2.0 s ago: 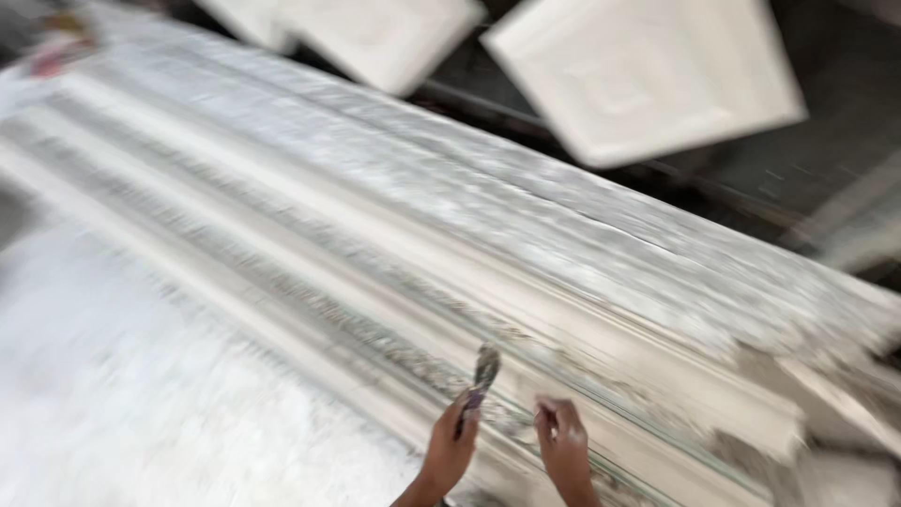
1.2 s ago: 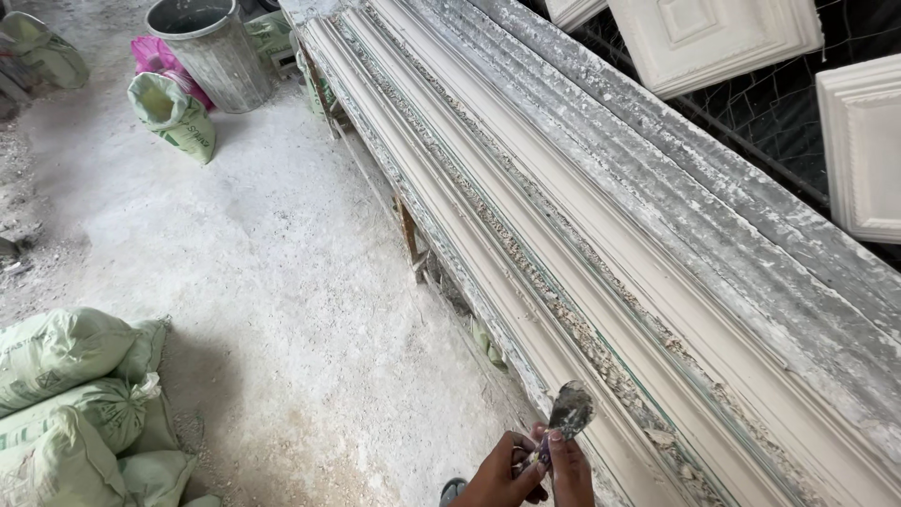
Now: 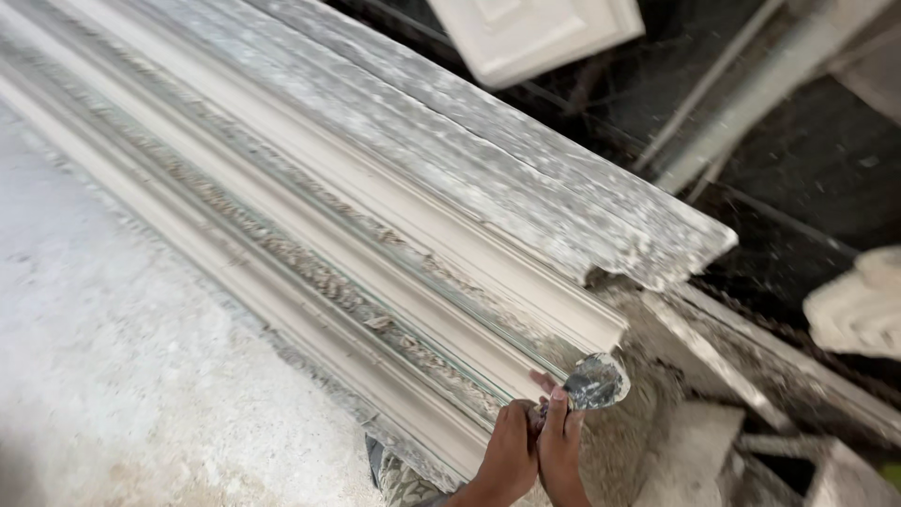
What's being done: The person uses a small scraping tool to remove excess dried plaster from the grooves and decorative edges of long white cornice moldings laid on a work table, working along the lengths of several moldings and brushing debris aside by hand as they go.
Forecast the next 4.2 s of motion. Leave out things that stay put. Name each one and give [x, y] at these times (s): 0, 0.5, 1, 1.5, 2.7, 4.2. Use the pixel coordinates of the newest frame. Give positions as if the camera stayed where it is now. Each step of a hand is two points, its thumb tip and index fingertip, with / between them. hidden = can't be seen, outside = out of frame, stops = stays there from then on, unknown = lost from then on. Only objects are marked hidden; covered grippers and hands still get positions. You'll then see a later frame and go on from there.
small metal scraper with purple handle: [570, 396] [644, 465] [604, 413] [605, 426] [612, 414] [633, 379]
left hand: [534, 425]/[529, 416] [541, 344]/[540, 314] [531, 336]/[531, 305] stops
right hand: [558, 392]/[539, 379] [635, 471]/[639, 457] [602, 431]/[607, 421] [609, 440]/[614, 430] [608, 428]/[612, 417] [635, 382]/[614, 391]

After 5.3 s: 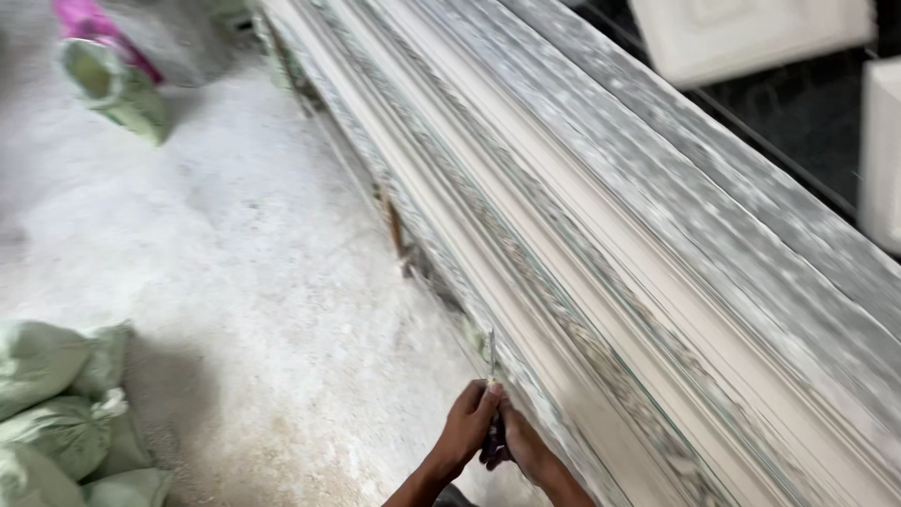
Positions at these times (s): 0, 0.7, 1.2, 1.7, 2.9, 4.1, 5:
small metal scraper with purple handle: [493, 387] [363, 240] [344, 196] [302, 107] [381, 20] [371, 9] [364, 8]
left hand: [495, 386]/[500, 404] [361, 241]/[369, 248] [356, 196]/[354, 198] [299, 113]/[305, 118] [389, 22]/[379, 30] [380, 16]/[371, 20] [374, 15]/[369, 21]
right hand: [504, 397]/[483, 428] [413, 236]/[419, 253] [395, 164]/[394, 171] [390, 133]/[389, 139] [424, 80]/[439, 72] stops

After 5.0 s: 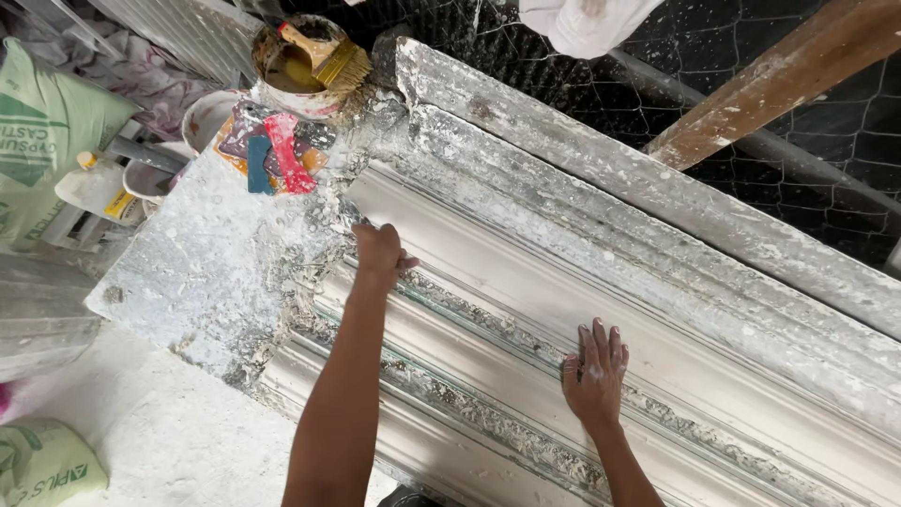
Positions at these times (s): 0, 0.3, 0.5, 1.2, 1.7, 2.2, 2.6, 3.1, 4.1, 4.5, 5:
small metal scraper with purple handle: [362, 225] [360, 220] [354, 220] [371, 354] [385, 414] [374, 353] [340, 309] [365, 234] [405, 254] [450, 277] [472, 291]
left hand: [398, 240]/[374, 233] [398, 232]/[387, 231] [388, 213]/[383, 215] [395, 375]/[360, 355] [387, 441]/[384, 422] [377, 379]/[371, 362] [338, 323]/[333, 299] [347, 240]/[364, 228] [383, 259]/[399, 261] [424, 279]/[438, 281] [444, 290]/[455, 294]
right hand: [573, 355]/[584, 329] [572, 354]/[582, 327] [572, 353]/[582, 326] [549, 336]/[558, 310] [471, 371]/[464, 358] [486, 331]/[484, 326] [517, 341]/[537, 322] [573, 400]/[595, 383] [590, 386]/[614, 371] stops

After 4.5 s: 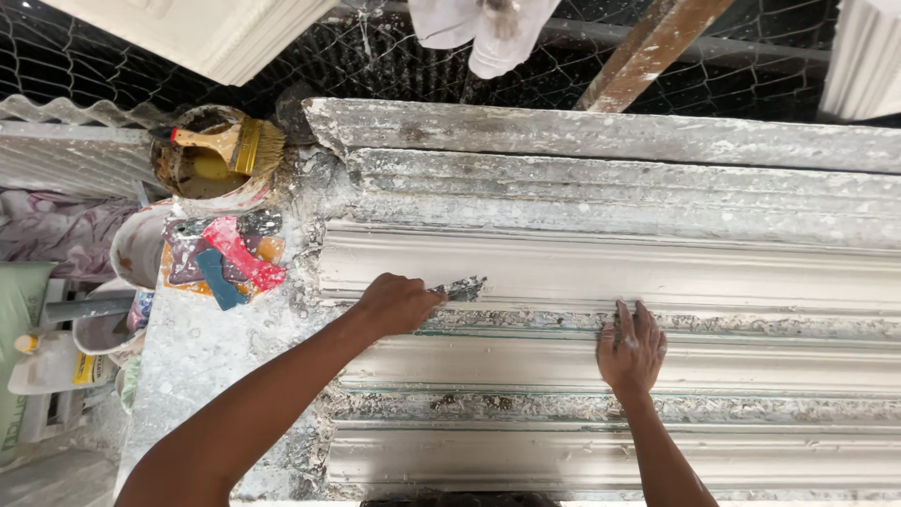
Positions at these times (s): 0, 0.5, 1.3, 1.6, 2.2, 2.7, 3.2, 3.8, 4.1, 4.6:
small metal scraper with purple handle: [446, 292] [472, 294] [476, 295] [551, 297] [601, 300] [590, 298] [632, 304] [672, 306] [789, 308] [806, 306]
left hand: [424, 306]/[437, 301] [448, 307]/[458, 304] [462, 311]/[476, 306] [534, 308]/[542, 309] [585, 312]/[586, 315] [577, 309]/[577, 307] [618, 319]/[616, 318] [660, 322]/[661, 318] [773, 322]/[769, 324] [788, 318]/[781, 319]
right hand: [608, 326]/[622, 300] [607, 327]/[620, 303] [606, 331]/[619, 304] [605, 334]/[622, 305] [605, 338]/[633, 310] [714, 342]/[743, 324] [767, 333]/[779, 315] [764, 330]/[788, 312] [777, 338]/[805, 319] outside

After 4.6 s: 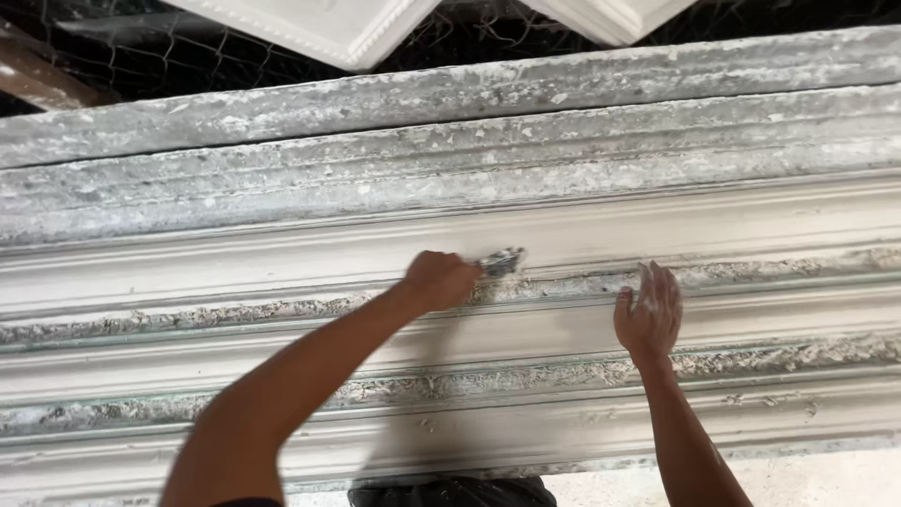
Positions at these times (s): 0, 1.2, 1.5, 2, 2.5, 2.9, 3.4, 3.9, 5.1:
small metal scraper with purple handle: [486, 268] [505, 263] [580, 260] [640, 256] [708, 250] [743, 244] [776, 243] [811, 243] [886, 239]
left hand: [460, 284]/[467, 284] [492, 275]/[501, 269] [565, 276]/[571, 270] [621, 273]/[623, 268] [691, 267]/[695, 265] [728, 260]/[730, 258] [763, 261]/[758, 261] [800, 261]/[793, 262] [868, 257]/[865, 254]
right hand: [625, 288]/[640, 265] [755, 284]/[766, 261] [786, 273]/[801, 252] [789, 276]/[803, 249] [798, 275]/[818, 247] [795, 274]/[823, 247] outside outside outside

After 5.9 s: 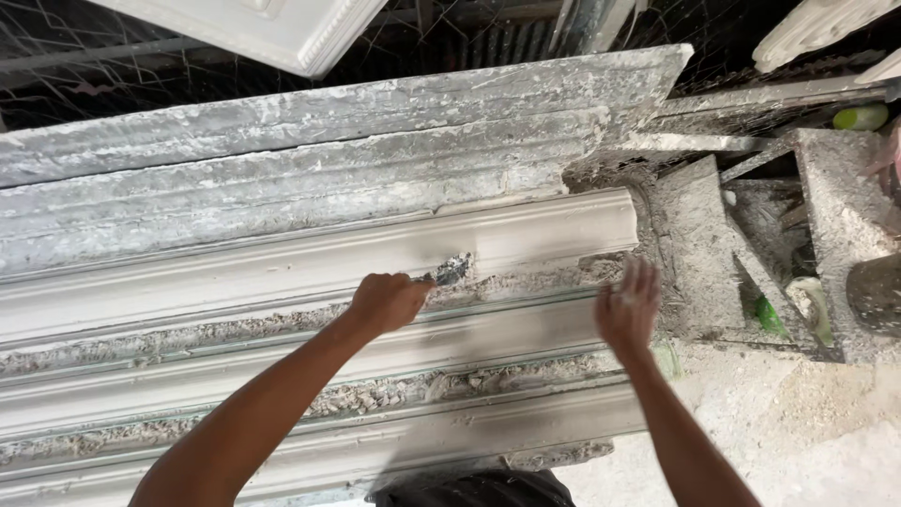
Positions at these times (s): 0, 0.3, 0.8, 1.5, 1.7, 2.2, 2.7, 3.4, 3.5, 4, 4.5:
small metal scraper with purple handle: [436, 277] [451, 277] [464, 278] [552, 266] [553, 269] [587, 267] [624, 266] [530, 271] [563, 269] [583, 271] [609, 183]
left hand: [408, 295]/[423, 284] [431, 294]/[440, 288] [447, 300]/[457, 290] [534, 288]/[535, 289] [551, 288]/[546, 292] [581, 289]/[579, 288] [621, 285]/[619, 287] [521, 289]/[523, 291] [552, 287]/[558, 286] [577, 290]/[580, 287] [577, 198]/[593, 183]
right hand: [603, 280]/[628, 256] [615, 271]/[636, 247] [611, 277]/[635, 249] [608, 275]/[639, 246] [610, 276]/[641, 243] [613, 275]/[642, 244] [632, 271]/[653, 246] [620, 270]/[641, 246] [621, 270]/[641, 247] [621, 272]/[641, 247] [629, 276]/[655, 253]

